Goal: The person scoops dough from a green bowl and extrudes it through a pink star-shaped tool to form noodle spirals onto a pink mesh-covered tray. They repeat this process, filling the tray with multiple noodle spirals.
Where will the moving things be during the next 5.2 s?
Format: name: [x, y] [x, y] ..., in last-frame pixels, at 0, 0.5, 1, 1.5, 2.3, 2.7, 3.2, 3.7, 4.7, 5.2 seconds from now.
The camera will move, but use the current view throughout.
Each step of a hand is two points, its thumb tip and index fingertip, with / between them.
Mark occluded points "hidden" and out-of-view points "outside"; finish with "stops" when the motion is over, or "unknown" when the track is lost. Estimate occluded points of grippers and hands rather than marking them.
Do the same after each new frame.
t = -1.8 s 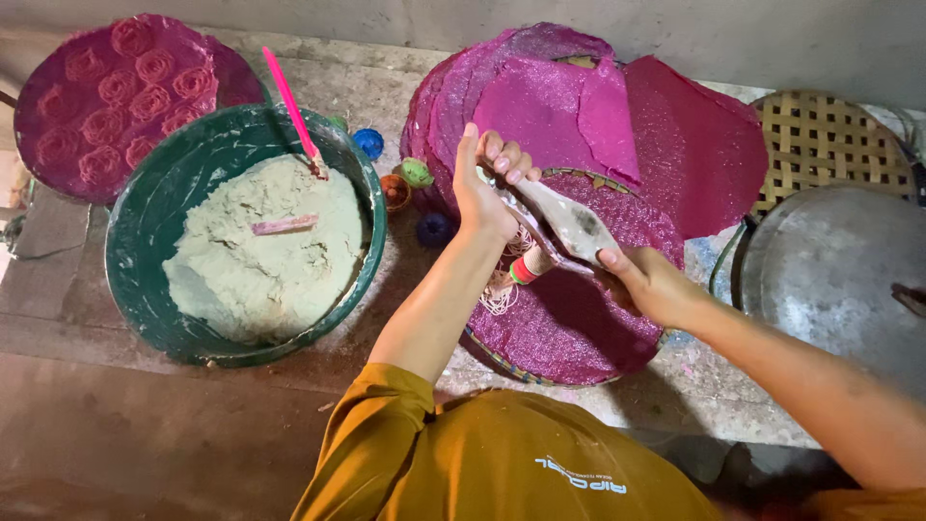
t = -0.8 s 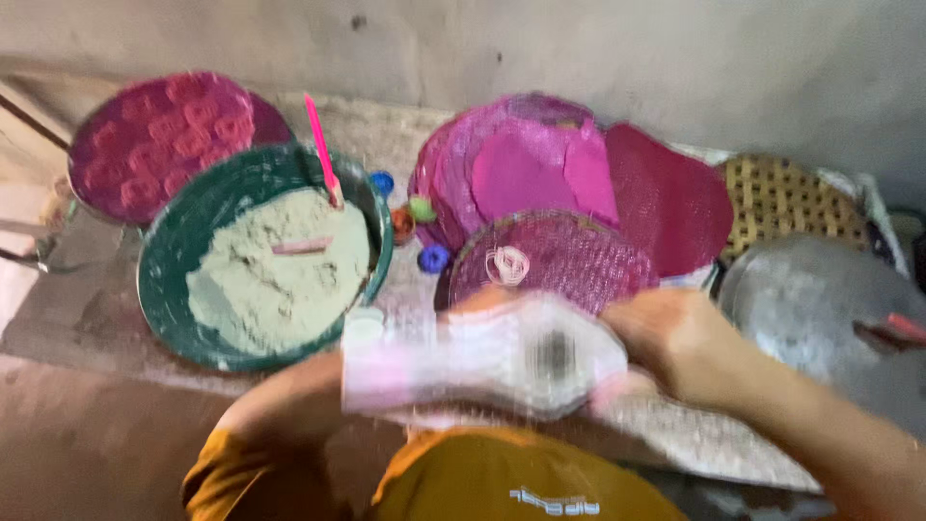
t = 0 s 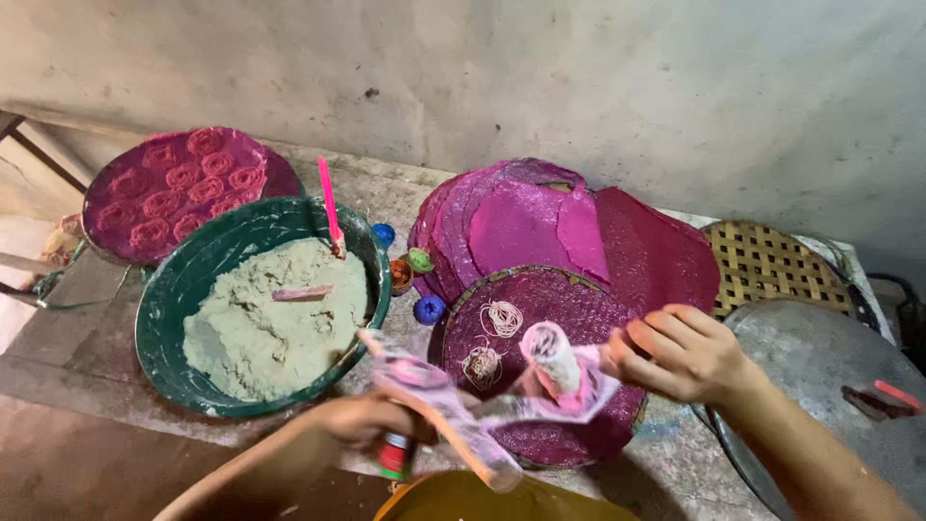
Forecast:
wooden noodle press: [492, 398] [508, 384] [452, 346] [407, 357] [419, 338] [420, 338] [420, 335] [441, 339] [179, 321] [110, 312]
flat wooden dough stick: [302, 292] [302, 292] [302, 292] [302, 292] [302, 292] [302, 292] [302, 292] [302, 292] [301, 284] [325, 254]
noodle spiral: [502, 318] [502, 318] [495, 324] [490, 328] [478, 375] [485, 393] [485, 393] [481, 423] hidden hidden
noodle spiral: [482, 365] [482, 365] [482, 365] [482, 365] [475, 379] [487, 401] [487, 401] [481, 426] hidden hidden
left hand: [406, 431]/[445, 422] [479, 435]/[496, 418] [437, 399]/[454, 383] [407, 406]/[406, 383] [425, 379]/[425, 371] [426, 377]/[426, 368] [429, 378]/[430, 370] [450, 376]/[447, 363] [212, 346]/[187, 329] [142, 318]/[107, 302]
right hand: [607, 350]/[620, 344] [589, 410]/[592, 423] [603, 331]/[584, 309] [500, 333]/[505, 311] [482, 386]/[488, 359] [516, 361]/[487, 352] [524, 363]/[489, 355] [493, 429]/[478, 401] [286, 259]/[287, 253] [323, 257]/[321, 258]

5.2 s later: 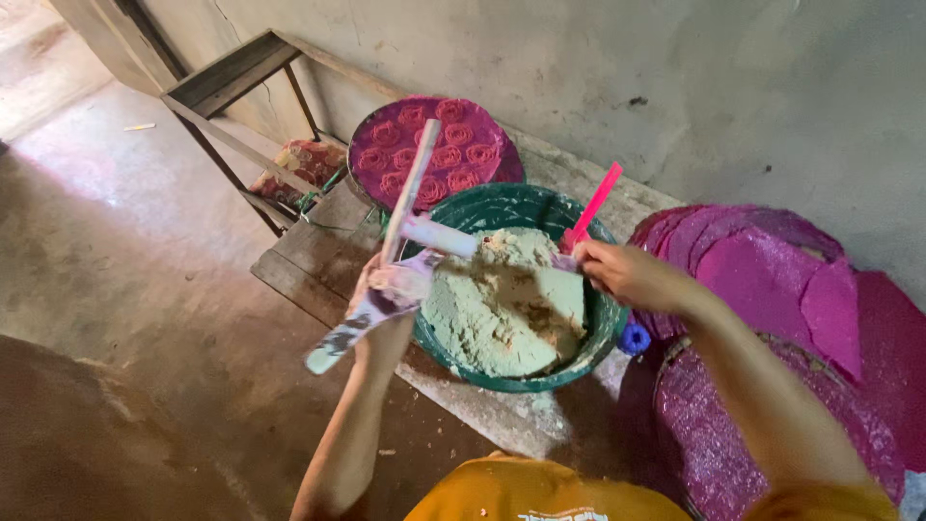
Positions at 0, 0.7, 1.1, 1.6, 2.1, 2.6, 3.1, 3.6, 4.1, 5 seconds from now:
wooden noodle press: [398, 265] [493, 249] [512, 282] [473, 280] [497, 306] [485, 299] [487, 257] [447, 210] [725, 441] [872, 496]
flat wooden dough stick: [566, 263] [546, 299] [556, 304] [523, 301] [526, 328] [534, 316] [543, 329] [519, 314] [512, 301] [512, 301]
left hand: [420, 278]/[396, 255] [499, 275]/[494, 234] [504, 308]/[499, 245] [485, 313]/[487, 295] [516, 330]/[524, 302] [501, 309]/[501, 272] [505, 277]/[500, 240] [477, 250]/[467, 229] [673, 474]/[686, 428] [725, 398]/[830, 343]
right hand: [582, 271]/[574, 270] [556, 313]/[548, 284] [582, 308]/[574, 302] [598, 315]/[590, 305] [569, 339]/[563, 329] [590, 339]/[578, 323] [574, 346]/[562, 317] [559, 354]/[554, 316] [863, 448]/[901, 346] outside

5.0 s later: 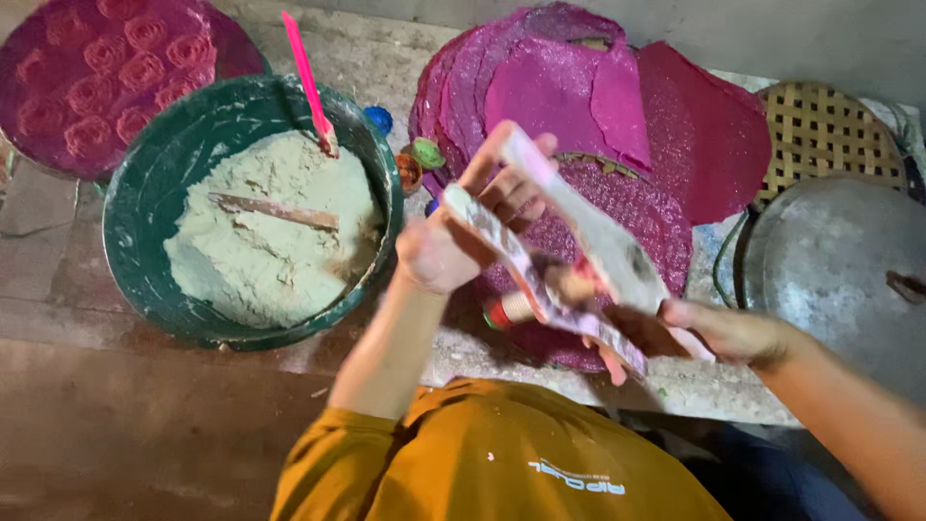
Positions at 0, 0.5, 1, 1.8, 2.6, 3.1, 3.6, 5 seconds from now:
wooden noodle press: [586, 275] [555, 255] [545, 244] [549, 230] [564, 227] [546, 195] [549, 177] [576, 172]
left hand: [405, 249]/[504, 139] [457, 186]/[472, 171] [450, 167]/[465, 163] [483, 207]/[519, 224] [450, 144]/[495, 138] [451, 126]/[469, 135] [449, 110]/[472, 113] [495, 96]/[515, 116]
right hand: [669, 310]/[585, 321] [619, 270]/[603, 322] [594, 268]/[601, 318] [600, 249]/[600, 290] [619, 237]/[597, 283] [591, 209]/[598, 242] [593, 195]/[598, 217] [617, 187]/[621, 216]

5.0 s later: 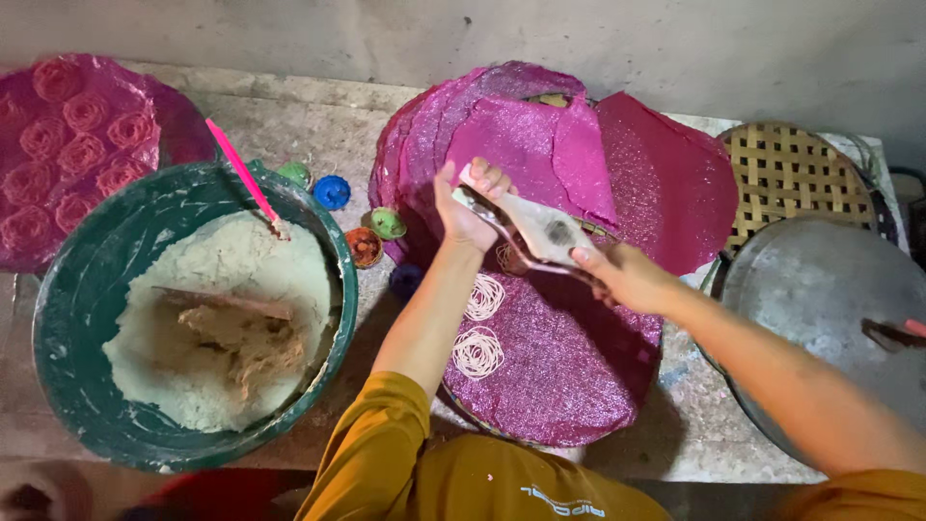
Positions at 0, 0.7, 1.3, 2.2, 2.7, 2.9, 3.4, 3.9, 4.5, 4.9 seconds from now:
wooden noodle press: [538, 234] [552, 213] [590, 194] [596, 233] [607, 220] [609, 221] [640, 198] [536, 331] outside [306, 359]
left hand: [451, 162]/[473, 181] [465, 140]/[494, 153] [518, 224]/[499, 211] [520, 155]/[539, 181] [530, 145]/[550, 168] [530, 154]/[573, 167] [583, 195]/[575, 169] [538, 378]/[558, 321] outside [263, 427]/[300, 398]
right hand: [580, 249]/[588, 273] [596, 234]/[599, 243] [621, 231]/[613, 245] [640, 248]/[648, 258] [650, 241]/[661, 248] [655, 245]/[653, 252] [668, 236]/[667, 264] [608, 394]/[621, 337] outside [375, 255]/[333, 279]

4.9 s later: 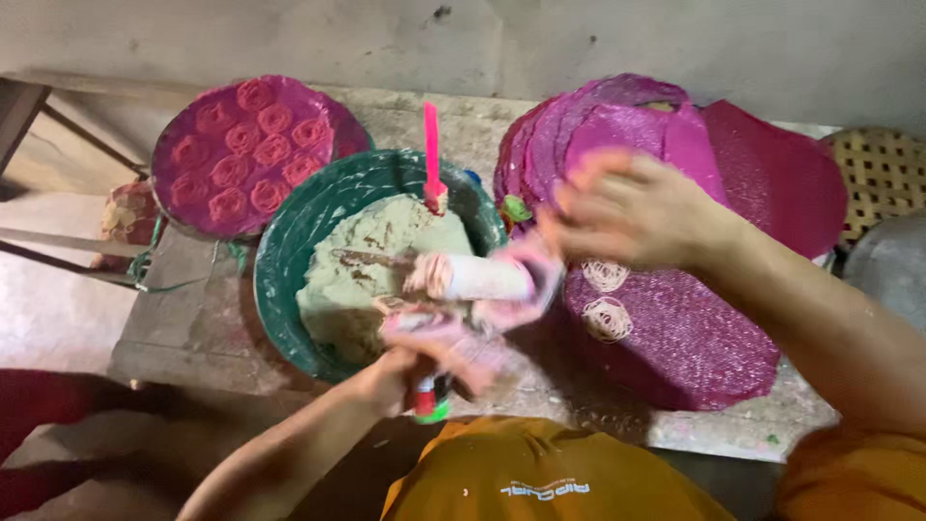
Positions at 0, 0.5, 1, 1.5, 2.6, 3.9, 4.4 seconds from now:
wooden noodle press: [470, 311] [278, 303] [266, 321] [271, 313] [532, 287] [603, 241] [596, 231]
flat wooden dough stick: [373, 259] [377, 258] [358, 264] [347, 295] [599, 314] [665, 276] [644, 287]
left hand: [438, 364]/[461, 348] [313, 324]/[299, 312] [306, 334]/[300, 325] [310, 323]/[288, 312] [539, 325]/[534, 293] [613, 238]/[596, 195] [610, 235]/[589, 190]
right hand: [567, 205]/[542, 218] [422, 270]/[414, 259] [385, 262]/[385, 252] [370, 310]/[369, 293] [681, 335]/[649, 316] [684, 312]/[680, 262] [670, 317]/[657, 281]

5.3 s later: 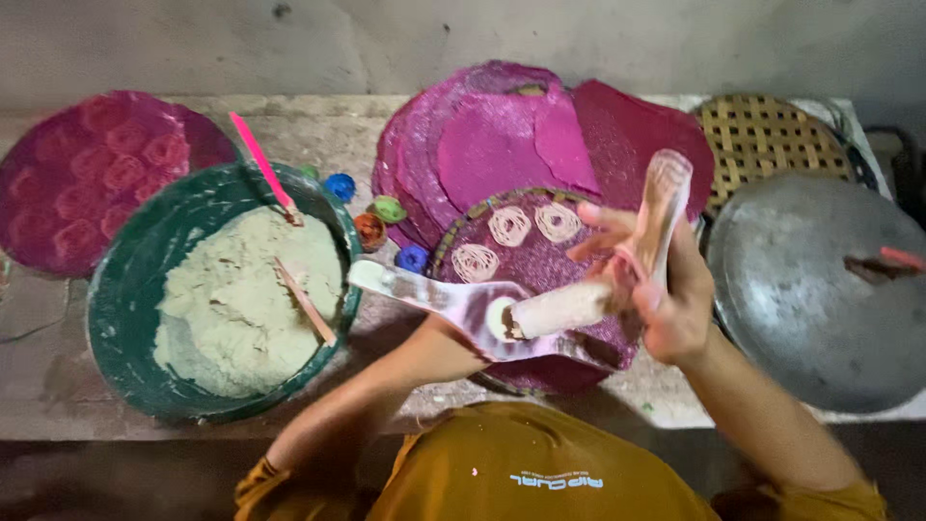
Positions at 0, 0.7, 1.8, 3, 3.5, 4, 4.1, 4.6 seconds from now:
wooden noodle press: [550, 311] [582, 321] [553, 333] [575, 316] [541, 276] [550, 271] [557, 264] [558, 250]
left hand: [532, 351]/[530, 310] [545, 355]/[583, 280] [462, 247]/[475, 254] [499, 298]/[507, 275] [451, 204]/[471, 222] [456, 202]/[477, 218] [467, 199]/[486, 213] [505, 235]/[528, 258]
right hand: [649, 282]/[643, 189] [670, 353]/[592, 361] [604, 358]/[622, 412] [635, 347]/[613, 382] [592, 290]/[608, 335] [596, 288]/[610, 331] [604, 281]/[621, 318] [600, 273]/[607, 294]

